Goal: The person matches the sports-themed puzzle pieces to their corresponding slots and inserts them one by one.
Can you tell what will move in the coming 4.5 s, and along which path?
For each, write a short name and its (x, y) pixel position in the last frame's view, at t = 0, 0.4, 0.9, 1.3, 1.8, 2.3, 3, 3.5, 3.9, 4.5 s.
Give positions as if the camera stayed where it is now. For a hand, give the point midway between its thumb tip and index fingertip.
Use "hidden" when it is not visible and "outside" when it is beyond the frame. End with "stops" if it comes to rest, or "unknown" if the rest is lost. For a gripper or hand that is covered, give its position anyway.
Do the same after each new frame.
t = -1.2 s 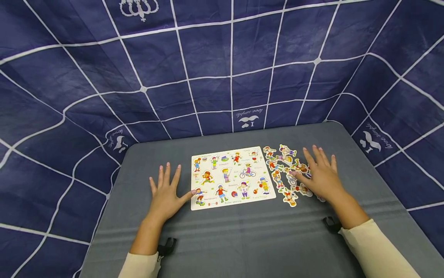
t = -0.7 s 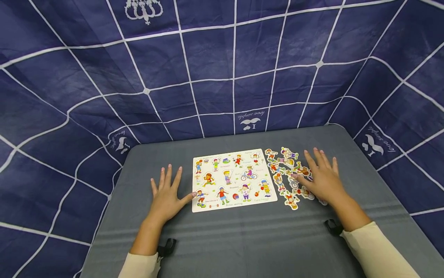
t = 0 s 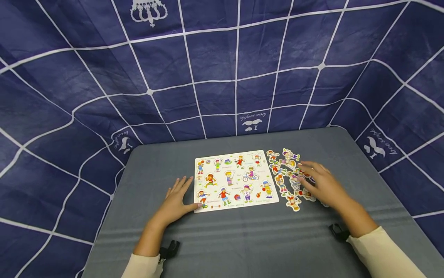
soccer player puzzle piece: (293, 201) (293, 201) (293, 201) (291, 203) (288, 204) (283, 199) (273, 191) (265, 184) (260, 179) (252, 168)
right hand: (298, 174) (296, 188) (289, 204) (289, 205) (287, 206) (283, 201) (274, 194) (267, 185) (262, 179) (251, 167)

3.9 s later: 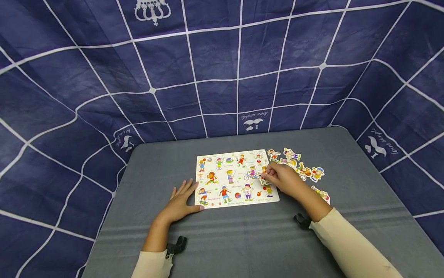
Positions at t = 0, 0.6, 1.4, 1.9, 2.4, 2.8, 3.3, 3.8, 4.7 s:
soccer player puzzle piece: (262, 178) (253, 166) (246, 160) (242, 158) stops
right hand: (263, 177) (253, 166) (244, 159) (241, 157) (240, 159) (239, 160) (239, 160) (239, 160) (249, 155)

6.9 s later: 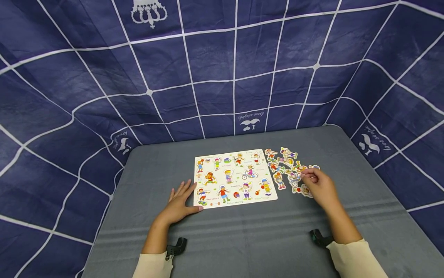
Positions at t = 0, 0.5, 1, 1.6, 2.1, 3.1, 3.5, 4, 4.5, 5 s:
table tennis player puzzle piece: (300, 190) (300, 190) (298, 190) (299, 190) (300, 187) (293, 182) (285, 175) (275, 170) (266, 166) (261, 161)
right hand: (302, 176) (302, 189) (302, 192) (302, 192) (303, 187) (295, 180) (287, 175) (276, 171) (266, 165) (260, 160)

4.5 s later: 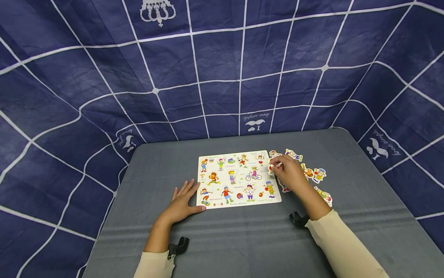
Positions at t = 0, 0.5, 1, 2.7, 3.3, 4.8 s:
table tennis player puzzle piece: (271, 168) (266, 162) (262, 159) stops
right hand: (270, 167) (265, 161) (262, 158) (258, 160) (260, 154) (282, 173)

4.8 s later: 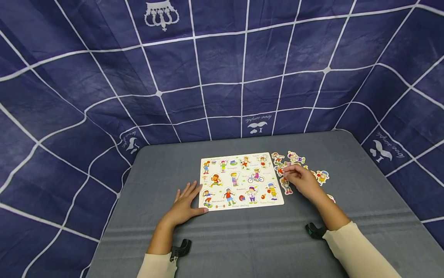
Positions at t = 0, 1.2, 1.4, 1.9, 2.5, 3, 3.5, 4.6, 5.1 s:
basketball girl puzzle piece: (286, 185) (286, 185) (286, 185) (285, 184) (286, 183) (283, 182) (278, 180) (258, 176) (247, 174)
right hand: (284, 175) (286, 187) (286, 188) (286, 188) (288, 187) (284, 185) (278, 183) (257, 179) (245, 177)

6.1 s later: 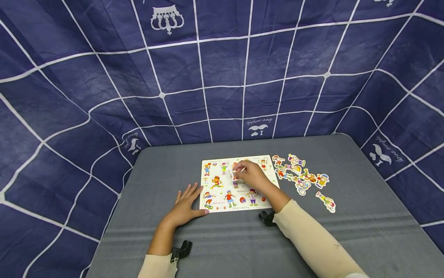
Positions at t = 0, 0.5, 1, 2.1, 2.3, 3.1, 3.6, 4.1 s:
basketball girl puzzle piece: (234, 171) (226, 171) (219, 167) (208, 167) stops
right hand: (232, 174) (223, 172) (216, 169) (206, 170) (205, 169) (203, 170) (204, 168) (206, 166)

